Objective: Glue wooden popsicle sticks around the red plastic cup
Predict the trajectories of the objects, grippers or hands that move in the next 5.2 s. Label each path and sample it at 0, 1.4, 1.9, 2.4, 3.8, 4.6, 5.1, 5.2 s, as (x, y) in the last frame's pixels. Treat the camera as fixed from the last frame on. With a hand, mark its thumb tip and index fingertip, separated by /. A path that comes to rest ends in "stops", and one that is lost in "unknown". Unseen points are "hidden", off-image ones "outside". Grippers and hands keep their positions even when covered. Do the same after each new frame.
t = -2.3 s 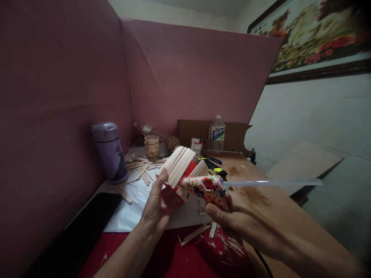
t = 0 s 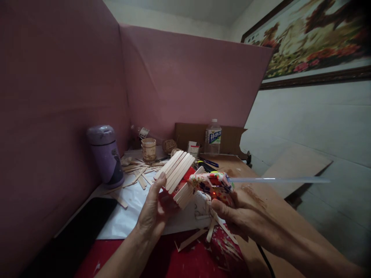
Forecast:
floral hot glue gun: (216, 185) hidden (225, 175) (228, 176) (223, 178) (225, 175) (229, 175) (231, 175)

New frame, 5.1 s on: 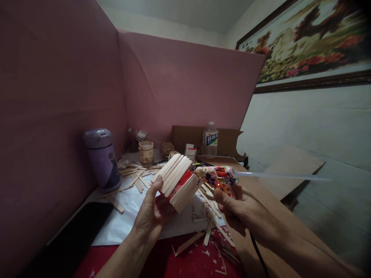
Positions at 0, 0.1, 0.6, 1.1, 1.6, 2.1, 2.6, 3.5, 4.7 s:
red plastic cup covered with popsicle sticks: (178, 182) (178, 182) (178, 182) (175, 178) (166, 172) (160, 170) (172, 176) (179, 182) (178, 183)
floral hot glue gun: (220, 178) (222, 178) (228, 176) (251, 199) (245, 204) (241, 212) stops
wooden popsicle stick: hidden hidden hidden hidden hidden hidden (189, 193) (181, 186) (180, 187)
left hand: (163, 179)/(168, 179) (163, 179)/(168, 179) (162, 179)/(167, 178) (159, 178)/(162, 173) (149, 175)/(154, 171) (140, 173)/(148, 171) (154, 177)/(159, 175) (162, 179)/(169, 178) (162, 180)/(170, 180)
right hand: (214, 187)/(223, 205) (215, 186)/(224, 206) (220, 188)/(232, 213) (252, 198)/(247, 199) (238, 195)/(235, 199) (181, 200)/(181, 199) (204, 183)/(203, 184) (189, 172)/(189, 177) (189, 174)/(192, 175)

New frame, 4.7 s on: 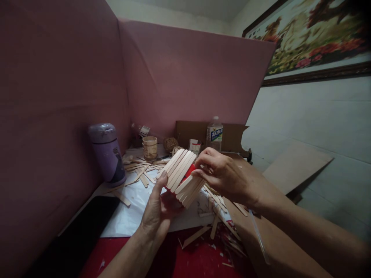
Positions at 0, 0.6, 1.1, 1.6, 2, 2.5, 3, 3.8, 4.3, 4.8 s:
red plastic cup covered with popsicle sticks: (183, 178) (185, 178) (185, 178) (185, 178) (186, 178) (187, 179) (187, 180) (188, 180) (188, 180) (173, 165)
wooden popsicle stick: (187, 182) (189, 178) (189, 178) (188, 179) (190, 179) (189, 181) (189, 182) (190, 182) (190, 182) (171, 161)
left hand: (168, 175)/(175, 175) (168, 175)/(173, 174) (167, 174)/(171, 172) (168, 175)/(172, 172) (168, 174)/(172, 172) (170, 174)/(174, 172) (170, 175)/(176, 174) (171, 174)/(177, 173) (172, 174)/(177, 174) (156, 170)/(167, 168)
right hand: (195, 169)/(198, 170) (205, 162)/(203, 163) (201, 164)/(203, 165) (202, 165)/(204, 166) (199, 166)/(202, 169) (200, 167)/(204, 168) (201, 169)/(206, 168) (202, 168)/(206, 172) (201, 168)/(203, 172) (184, 197)/(190, 168)

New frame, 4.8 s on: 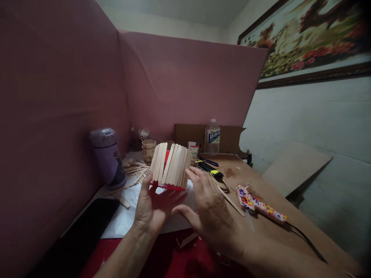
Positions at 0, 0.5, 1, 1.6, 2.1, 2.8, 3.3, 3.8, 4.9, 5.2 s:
red plastic cup covered with popsicle sticks: (170, 167) (177, 165) (190, 190) (176, 203) (182, 207) (182, 210) (183, 208) (183, 208) (184, 205) (184, 205)
wooden popsicle stick: (169, 163) (181, 164) (196, 176) (176, 199) (184, 205) (186, 208) (188, 207) (189, 207) (184, 203) (182, 203)
left hand: (155, 172)/(165, 170) (169, 180)/(167, 161) (170, 174)/(174, 179) (172, 183)/(176, 187) (185, 200)/(191, 201) (186, 203)/(191, 193) (189, 202)/(191, 193) (189, 201)/(190, 190) (194, 207)/(193, 190) (192, 202)/(192, 191)
right hand: (181, 197)/(186, 169) (194, 184)/(193, 149) (210, 193)/(196, 168) (204, 187)/(194, 186) (209, 200)/(205, 200) (205, 202)/(202, 198) (213, 214)/(208, 207) (212, 214)/(207, 208) (207, 201)/(204, 199) (204, 196)/(202, 201)

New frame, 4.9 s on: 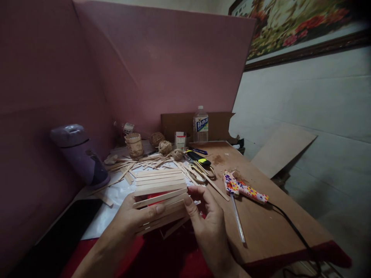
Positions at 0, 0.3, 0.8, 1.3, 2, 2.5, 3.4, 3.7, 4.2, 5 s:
red plastic cup covered with popsicle sticks: (161, 201) (161, 200) (161, 201) (161, 200) (161, 200) (160, 200) (166, 203) stops
wooden popsicle stick: (161, 198) (160, 199) (160, 198) (162, 196) (162, 195) (162, 196) (166, 192) (168, 193) (168, 196) (176, 180)
left hand: (168, 204)/(172, 184) (167, 198)/(172, 185) (164, 198)/(169, 189) (163, 196)/(168, 188) (163, 196)/(167, 187) (164, 197)/(167, 190) (161, 217)/(172, 189) (164, 208)/(175, 186) (168, 212)/(180, 185) (166, 218)/(177, 196)
right hand: (185, 194)/(185, 192) (182, 190)/(183, 193) (182, 192)/(184, 198) (188, 189)/(186, 195) (186, 193)/(186, 197) (186, 195)/(188, 201) (188, 212)/(193, 202) (195, 215)/(195, 199) (188, 201)/(178, 201) (186, 187)/(183, 191)

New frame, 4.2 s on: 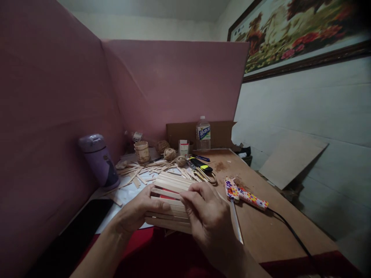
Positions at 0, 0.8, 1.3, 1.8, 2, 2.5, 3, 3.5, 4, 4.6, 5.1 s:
red plastic cup covered with popsicle sticks: (171, 202) (169, 203) (173, 197) (184, 195) (186, 194) (186, 184) (158, 159) (150, 156) (158, 161) (163, 164) (163, 164)
wooden popsicle stick: (171, 195) (178, 180) (200, 176) (176, 154) (179, 151) (196, 129) (201, 114) (179, 181) hidden hidden hidden
left hand: (171, 208)/(182, 186) (169, 213)/(179, 195) (168, 202)/(180, 186) (163, 173)/(163, 165) (162, 180)/(165, 187) (161, 173)/(169, 171) (129, 161)/(150, 149) (127, 160)/(147, 150) (136, 163)/(155, 154) (145, 170)/(157, 164) (146, 170)/(162, 166)
right hand: (188, 199)/(180, 199) (186, 187)/(184, 191) (196, 173)/(198, 181) (176, 155)/(178, 163) (181, 150)/(184, 158) (197, 128)/(196, 135) (201, 114)/(200, 118) (174, 178)/(175, 183) (174, 190)/(172, 189) (165, 183)/(164, 182) (170, 173)/(169, 178)

